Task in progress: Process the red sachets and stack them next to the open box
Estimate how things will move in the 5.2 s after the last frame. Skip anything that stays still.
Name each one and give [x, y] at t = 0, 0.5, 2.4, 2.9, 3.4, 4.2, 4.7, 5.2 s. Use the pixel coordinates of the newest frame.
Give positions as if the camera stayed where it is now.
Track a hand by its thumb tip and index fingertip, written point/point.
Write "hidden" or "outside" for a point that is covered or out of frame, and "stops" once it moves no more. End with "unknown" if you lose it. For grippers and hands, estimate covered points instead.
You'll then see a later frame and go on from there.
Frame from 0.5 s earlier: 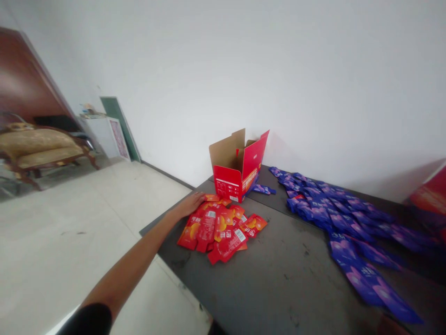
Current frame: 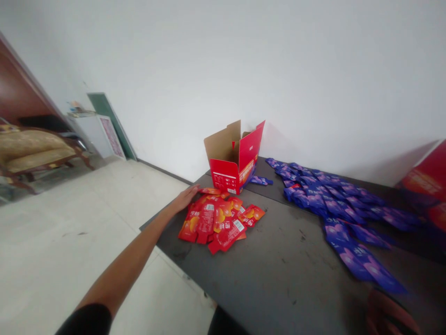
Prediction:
red sachet: hidden hidden [352, 225] [359, 223] [354, 249] [338, 330] [334, 327] [328, 319]
left hand: [197, 187]/[200, 186] [227, 211]/[236, 211] [350, 232]/[342, 221] [359, 228]/[350, 218] unknown

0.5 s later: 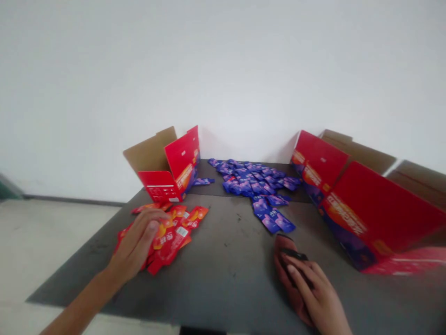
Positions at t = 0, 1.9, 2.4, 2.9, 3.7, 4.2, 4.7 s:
red sachet: hidden [271, 197] [274, 194] [271, 213] [262, 277] [259, 276] [257, 273]
brown cloth with black trim: [291, 272] hidden hidden [292, 265] [300, 272] [298, 274] [294, 263]
left hand: [156, 222]/[167, 219] [270, 202]/[265, 196] [274, 197]/[269, 192] unknown

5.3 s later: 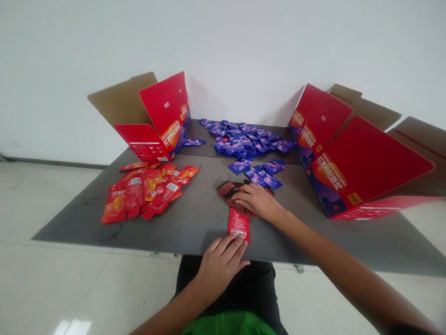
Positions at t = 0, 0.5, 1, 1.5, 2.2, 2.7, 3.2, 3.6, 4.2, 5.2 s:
red sachet: [239, 223] [239, 230] [239, 235] [239, 236] [239, 223] [239, 223] [239, 224] [238, 233] [239, 227] [238, 240]
brown cloth with black trim: [236, 195] [232, 202] [230, 208] [230, 209] [235, 190] [235, 189] [235, 191] [232, 207] [234, 197] [233, 214]
right hand: [237, 202]/[232, 200] [233, 213]/[228, 209] [232, 218]/[227, 215] [233, 221]/[227, 217] [235, 200]/[230, 197] [237, 200]/[231, 197] [237, 202]/[231, 200] [235, 220]/[228, 216] [237, 207]/[231, 204] [233, 226]/[226, 221]

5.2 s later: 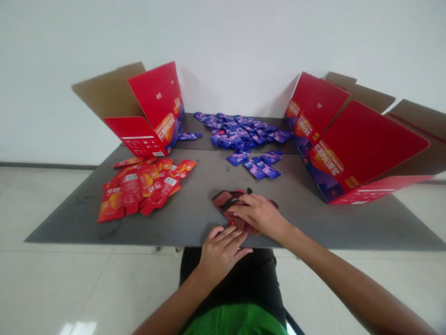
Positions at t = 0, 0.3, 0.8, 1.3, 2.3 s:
red sachet: [240, 229] [241, 220] [241, 216] [240, 214] [237, 212]
brown cloth with black trim: [234, 204] [236, 187] [238, 180] [235, 184] [285, 218]
left hand: [251, 247]/[246, 238] [253, 248]/[248, 235] [252, 248]/[249, 234] [252, 249]/[250, 234] [250, 205]/[247, 191]
right hand: [235, 215]/[228, 212] [236, 198]/[229, 192] [237, 188]/[231, 184] [234, 190]/[229, 188] [290, 223]/[284, 210]

